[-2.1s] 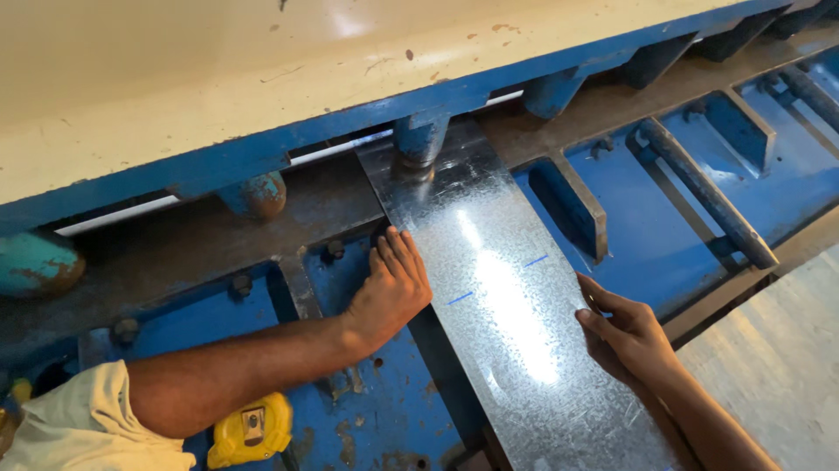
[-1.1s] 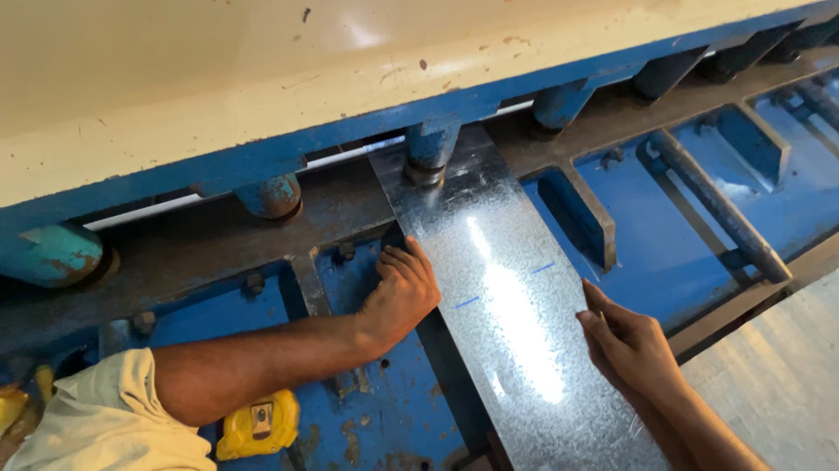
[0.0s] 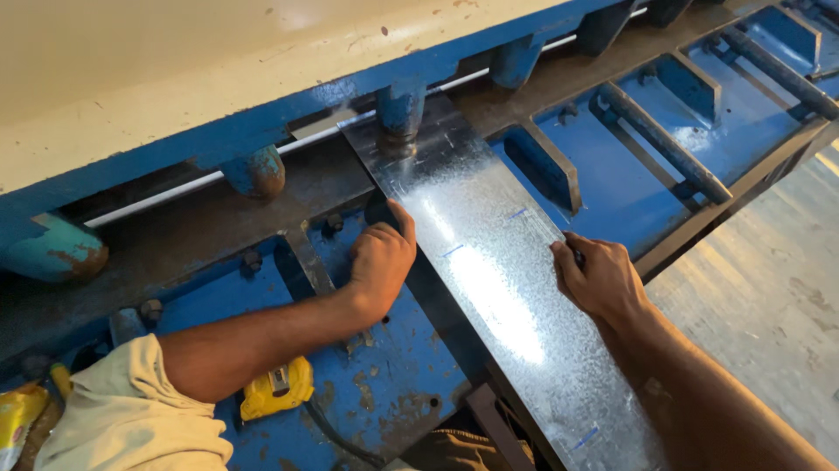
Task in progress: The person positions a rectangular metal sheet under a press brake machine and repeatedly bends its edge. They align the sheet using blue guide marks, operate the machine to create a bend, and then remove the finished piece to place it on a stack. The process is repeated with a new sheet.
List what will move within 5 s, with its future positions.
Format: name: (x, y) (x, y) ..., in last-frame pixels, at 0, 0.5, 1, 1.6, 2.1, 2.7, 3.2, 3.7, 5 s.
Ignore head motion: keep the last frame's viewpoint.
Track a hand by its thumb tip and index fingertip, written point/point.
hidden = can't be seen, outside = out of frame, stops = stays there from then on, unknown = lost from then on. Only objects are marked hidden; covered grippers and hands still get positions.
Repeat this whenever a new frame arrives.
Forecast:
galvanized metal sheet with blue marks: (496, 281) (488, 270) (504, 265) (500, 260) (503, 256) (501, 256) (499, 255) (508, 259) (507, 259)
left hand: (381, 232)/(387, 198) (405, 224)/(414, 194) (403, 218)/(396, 179) (391, 210)/(388, 175) (391, 209)/(389, 174) (385, 208)/(386, 175) (383, 210)/(384, 177) (381, 210)/(381, 179) (391, 224)/(396, 200)
right hand: (556, 242)/(560, 246) (486, 134)/(516, 93) (566, 248)/(565, 220) (554, 242)/(556, 214) (588, 272)/(584, 242) (590, 276)/(585, 247) (583, 272)/(576, 245) (582, 268)/(567, 242) (575, 263)/(566, 232)

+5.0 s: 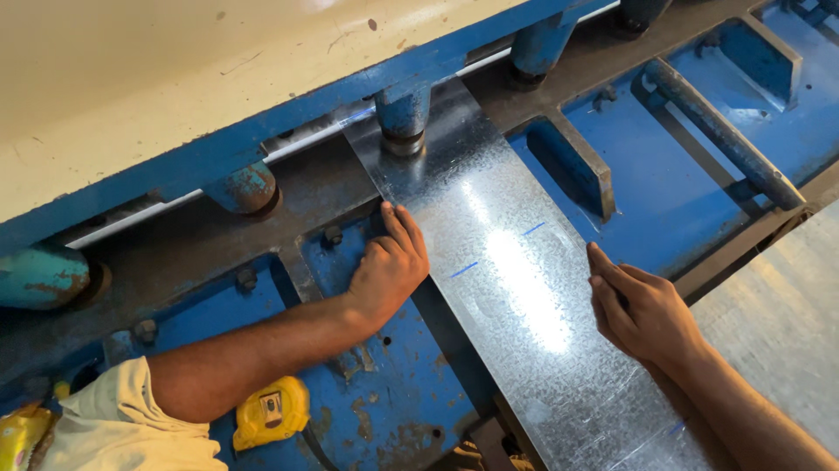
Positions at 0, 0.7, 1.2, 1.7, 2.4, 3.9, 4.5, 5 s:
left hand: (389, 233)/(394, 206) (403, 271)/(422, 214) (394, 258)/(408, 208) (394, 220)/(386, 182) (389, 213)/(388, 179) (384, 210)/(383, 181) (390, 223)/(390, 195) (390, 224)/(392, 197)
right hand: (597, 282)/(589, 243) (590, 273)/(594, 236) (515, 156)/(541, 119) (587, 267)/(590, 223) (575, 254)/(576, 208) (578, 281)/(579, 221) stops

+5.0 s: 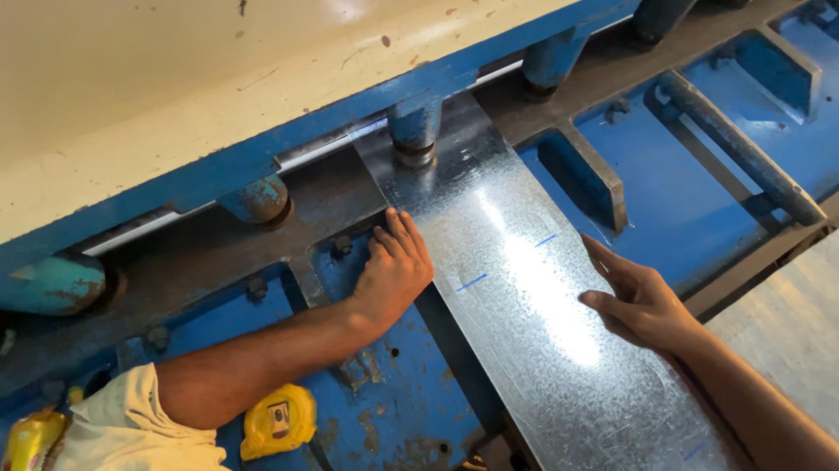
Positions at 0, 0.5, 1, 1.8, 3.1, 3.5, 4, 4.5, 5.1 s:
galvanized metal sheet with blue marks: (527, 285) (551, 314) (580, 385) (580, 385) (560, 343) (518, 306) (529, 303) (519, 298) (528, 286)
left hand: (397, 240)/(399, 213) (405, 239)/(407, 214) (433, 310)/(442, 287) (494, 392)/(538, 394) (447, 355)/(467, 345) (448, 294)/(464, 285) (429, 248)/(428, 246) (397, 231)/(399, 200) (395, 231)/(392, 197)
right hand: (589, 294)/(587, 236) (587, 298)/(584, 239) (613, 338)/(612, 287) (598, 431)/(585, 397) (638, 316)/(637, 289) (554, 212)/(568, 184) (636, 299)/(639, 248) (609, 332)/(611, 287) (625, 296)/(615, 270)

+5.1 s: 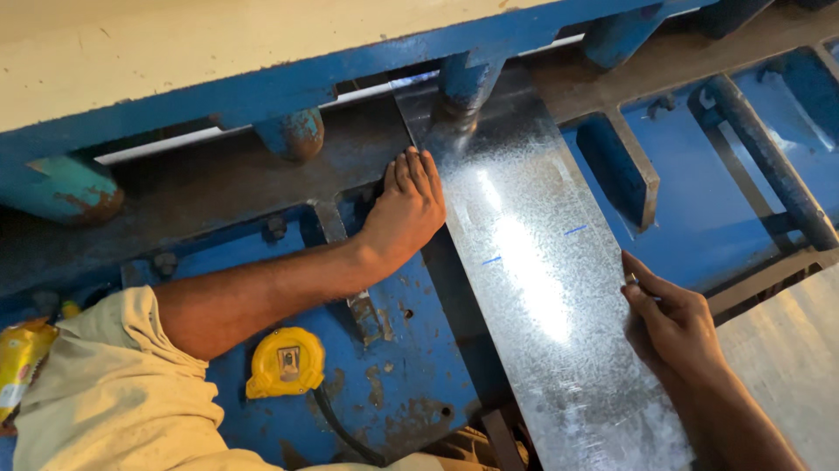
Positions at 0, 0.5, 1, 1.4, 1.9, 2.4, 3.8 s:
left hand: (418, 186)/(421, 150) (414, 187)/(420, 153) (416, 185)/(419, 152) (415, 182)/(421, 151) (413, 185)/(418, 151) (414, 182)/(420, 150) (420, 197)/(430, 170)

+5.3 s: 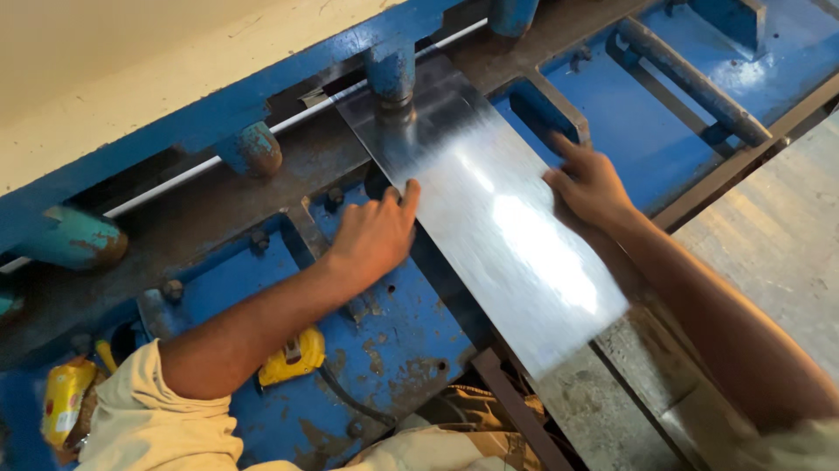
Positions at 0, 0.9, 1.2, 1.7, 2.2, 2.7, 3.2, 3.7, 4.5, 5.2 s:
galvanized metal sheet with blue marks: (482, 212) (437, 156) (435, 151) (433, 151) (438, 149) (433, 148) (437, 147) (440, 147) (437, 164) (398, 122)
left hand: (402, 225)/(407, 180) (384, 188)/(375, 155) (382, 186)/(371, 153) (380, 186)/(370, 151) (380, 181)/(371, 149) (375, 181)/(367, 149) (382, 184)/(374, 149) (382, 189)/(375, 150) (404, 227)/(404, 217) (417, 198)/(420, 192)
right hand: (545, 173)/(554, 132) (516, 196)/(499, 155) (513, 192)/(497, 149) (510, 189)/(496, 151) (510, 191)/(500, 148) (511, 194)/(496, 151) (511, 192)/(501, 151) (511, 191)/(503, 151) (565, 256)/(509, 252) (499, 139)/(471, 105)

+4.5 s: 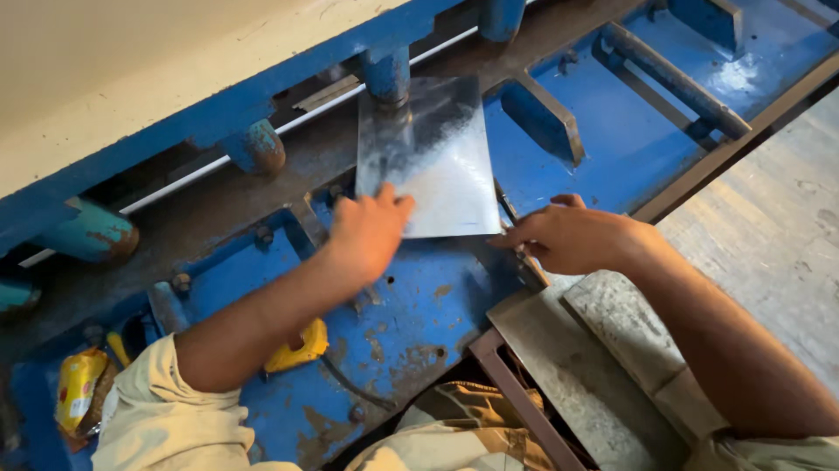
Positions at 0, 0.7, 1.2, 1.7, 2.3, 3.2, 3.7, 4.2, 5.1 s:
galvanized metal sheet with blue marks: (425, 160) (388, 122) (432, 154) (436, 145) (429, 139) stops
left hand: (395, 220)/(395, 211) (407, 193)/(409, 187) (363, 178)/(368, 164) (387, 182)/(383, 154) (382, 183)/(380, 148) stops
right hand: (545, 243)/(493, 241) (485, 138)/(458, 106) (512, 214)/(493, 159) (516, 200)/(499, 150) (499, 192)/(497, 139) (497, 184)/(496, 134) stops

